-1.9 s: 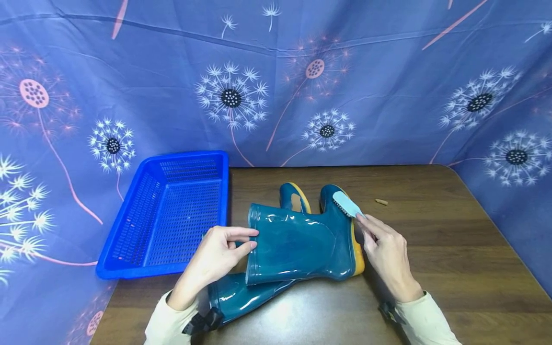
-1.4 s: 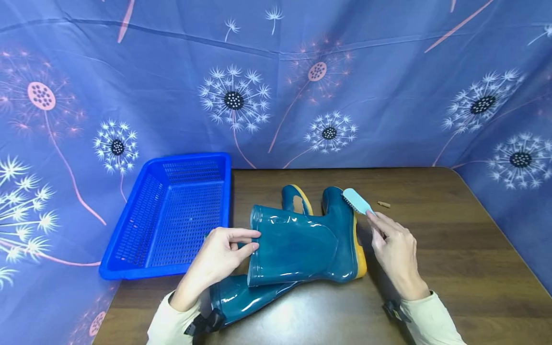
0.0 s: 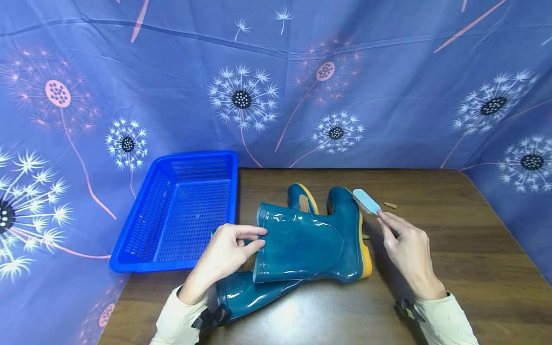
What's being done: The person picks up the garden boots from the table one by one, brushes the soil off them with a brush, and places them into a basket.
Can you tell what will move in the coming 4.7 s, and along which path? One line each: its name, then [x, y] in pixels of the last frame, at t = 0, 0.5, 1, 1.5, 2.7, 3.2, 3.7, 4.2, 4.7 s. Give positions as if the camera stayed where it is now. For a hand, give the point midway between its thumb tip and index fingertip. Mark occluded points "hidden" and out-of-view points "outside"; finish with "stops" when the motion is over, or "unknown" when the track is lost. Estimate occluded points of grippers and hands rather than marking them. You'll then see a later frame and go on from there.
teal rubber boot with yellow sole: [317, 245] [318, 245] [326, 241] [351, 235] [394, 234] [422, 213] [392, 224] [376, 220] [355, 215]
light blue scrub brush: [372, 206] [380, 211] [406, 211] [451, 210] [485, 212] [480, 211] [473, 209] [460, 210] [453, 210]
left hand: [272, 241] [273, 241] [292, 231] [333, 209] [410, 180] [438, 169] [434, 166] [380, 159] [367, 156]
right hand: [387, 218] [395, 222] [425, 222] [472, 222] [509, 224] [505, 223] [496, 223] [481, 222] [475, 223]

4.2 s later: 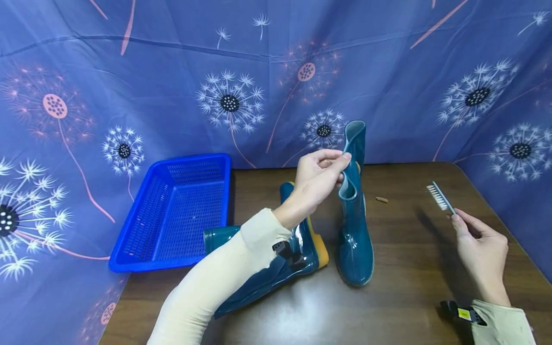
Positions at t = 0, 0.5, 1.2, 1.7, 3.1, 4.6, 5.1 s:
teal rubber boot with yellow sole: [354, 213] [337, 209] [353, 206] [320, 211] [310, 205] stops
light blue scrub brush: [446, 201] [439, 202] [434, 202] [411, 200] [288, 208] [282, 211] [284, 210]
left hand: [356, 154] [347, 152] [336, 155] [280, 179] [263, 206] stops
right hand: [466, 213] [460, 214] [455, 215] [432, 211] [302, 218] [294, 224] [296, 223]

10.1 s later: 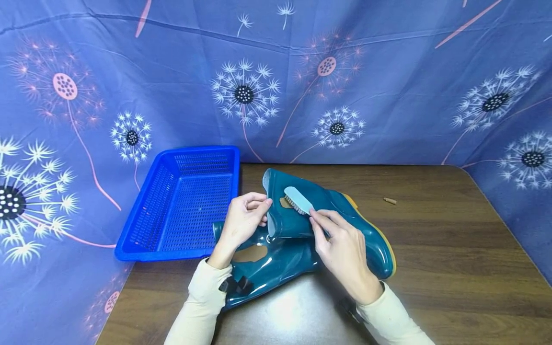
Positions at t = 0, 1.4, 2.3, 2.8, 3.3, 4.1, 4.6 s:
teal rubber boot with yellow sole: [323, 204] [323, 203] [317, 214] stops
light blue scrub brush: [304, 204] [307, 200] [314, 203] [314, 202] [317, 202] [320, 201] [315, 203]
right hand: [314, 218] [318, 216] [324, 214] [326, 213] stops

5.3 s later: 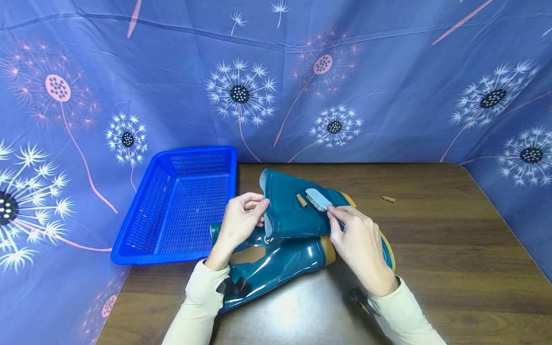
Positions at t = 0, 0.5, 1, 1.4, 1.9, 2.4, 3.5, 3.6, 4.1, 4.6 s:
teal rubber boot with yellow sole: [316, 217] [316, 217] [317, 214] [317, 214] [317, 214] [320, 212] [333, 216] [335, 215] [345, 211] [356, 212]
light blue scrub brush: [323, 202] [326, 202] [329, 201] [330, 201] [328, 200] [362, 197] [413, 200] [424, 203] [484, 206] [505, 216]
left hand: [272, 202] [272, 202] [273, 203] [272, 202] [272, 203] [273, 203] [291, 186] [295, 182] [316, 164] [333, 167]
right hand: [334, 211] [333, 211] [340, 209] [345, 209] [344, 208] [373, 205] [433, 210] [445, 213] [512, 220] [536, 230]

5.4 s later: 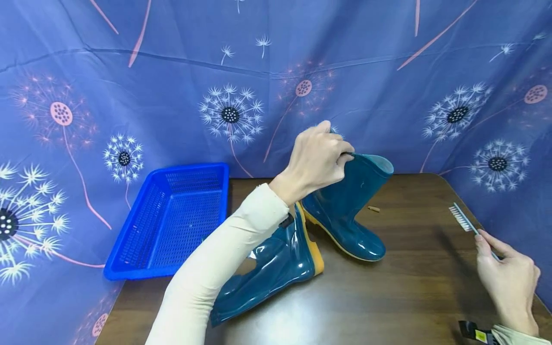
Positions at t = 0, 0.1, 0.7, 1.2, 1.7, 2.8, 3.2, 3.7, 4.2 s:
teal rubber boot with yellow sole: [343, 204] [347, 200] [339, 200] [333, 208] [324, 201] [286, 186] [248, 180] [203, 179] [166, 186]
light blue scrub brush: [467, 220] [464, 220] [456, 220] [438, 220] [421, 217] [368, 209] [350, 210] [330, 212] [331, 214]
left hand: [358, 151] [364, 146] [366, 146] [357, 154] [349, 146] [292, 126] [245, 115] [187, 118] [141, 129]
right hand: [492, 234] [491, 234] [481, 234] [461, 231] [442, 228] [384, 218] [368, 220] [347, 221] [347, 225]

